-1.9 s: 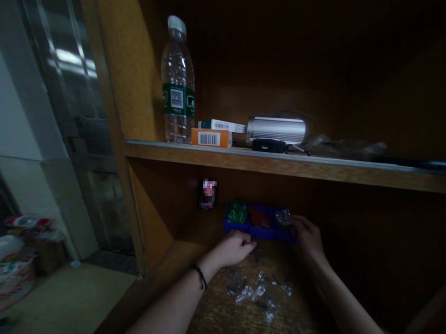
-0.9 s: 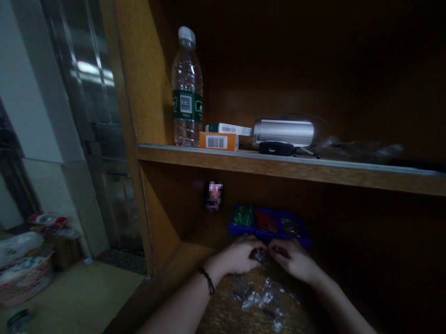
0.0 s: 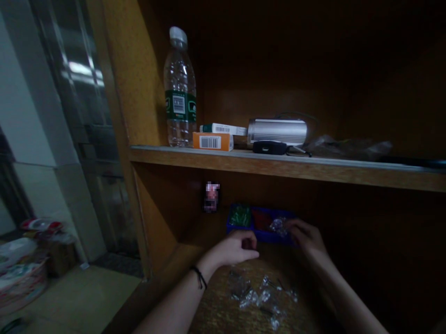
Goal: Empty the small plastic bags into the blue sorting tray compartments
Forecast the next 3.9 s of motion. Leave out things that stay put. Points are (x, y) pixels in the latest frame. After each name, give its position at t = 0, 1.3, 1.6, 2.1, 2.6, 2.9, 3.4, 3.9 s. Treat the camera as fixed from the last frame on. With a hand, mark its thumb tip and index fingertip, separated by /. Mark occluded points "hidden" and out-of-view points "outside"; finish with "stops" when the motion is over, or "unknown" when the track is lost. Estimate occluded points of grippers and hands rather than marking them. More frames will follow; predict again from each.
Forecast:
small clear plastic bag: (265, 283) (264, 269) (262, 260) (285, 226) hidden hidden hidden hidden
small clear plastic bag: (236, 276) hidden (240, 259) (239, 248) (258, 245) (284, 220) hidden hidden
small clear plastic bag: (239, 290) (239, 290) (239, 290) (239, 290) (239, 290) (239, 290) (228, 283) (236, 246)
left hand: (258, 259)/(256, 253) (247, 258)/(251, 255) (241, 272)/(248, 259) (240, 260)/(245, 248) (260, 257)/(254, 250) (260, 275)/(258, 262) (248, 287)/(255, 273) (250, 265)/(260, 256)
right hand: (288, 226)/(284, 229) (271, 269)/(269, 269) (268, 252)/(269, 254) (291, 226)/(288, 220) (263, 246)/(264, 239) (291, 223)/(292, 219) (280, 236)/(279, 239) (263, 299)/(267, 287)

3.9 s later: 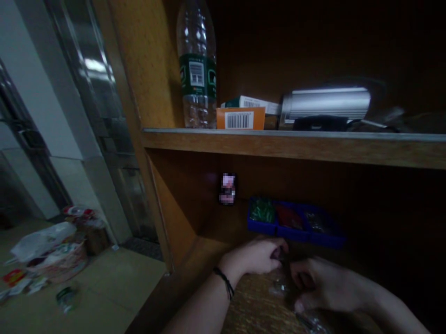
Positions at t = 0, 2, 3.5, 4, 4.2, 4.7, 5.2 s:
small clear plastic bag: (279, 287) (282, 258) (296, 234) (319, 223) hidden hidden hidden
left hand: (278, 265)/(288, 255) (281, 254)/(282, 244) (285, 252)/(288, 246) (285, 265)/(282, 252) (285, 285)/(278, 255) (287, 272)/(271, 259) (285, 267)/(267, 263)

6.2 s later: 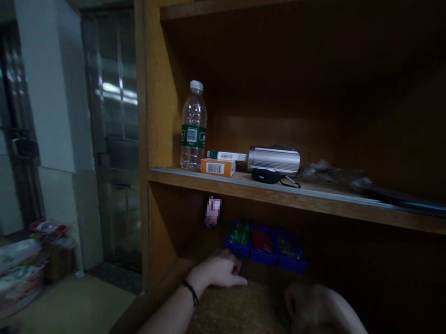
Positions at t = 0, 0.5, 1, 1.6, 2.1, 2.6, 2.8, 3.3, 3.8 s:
small clear plastic bag: hidden (286, 286) (279, 280) (287, 246) (288, 243) hidden hidden hidden hidden
left hand: (246, 284)/(236, 278) (240, 255)/(237, 261) (252, 278)/(240, 276) (253, 279)/(239, 274) (252, 274)/(240, 270) (251, 276)/(242, 272) (247, 275)/(243, 273) (255, 269)/(253, 269) (257, 269)/(258, 271)
right hand: outside/(296, 321) (286, 291)/(284, 289) (279, 292)/(283, 294) (290, 255)/(290, 257) (295, 243)/(296, 241) (277, 254)/(277, 259) (280, 253)/(280, 262) (268, 268)/(263, 259) (263, 271)/(260, 270)

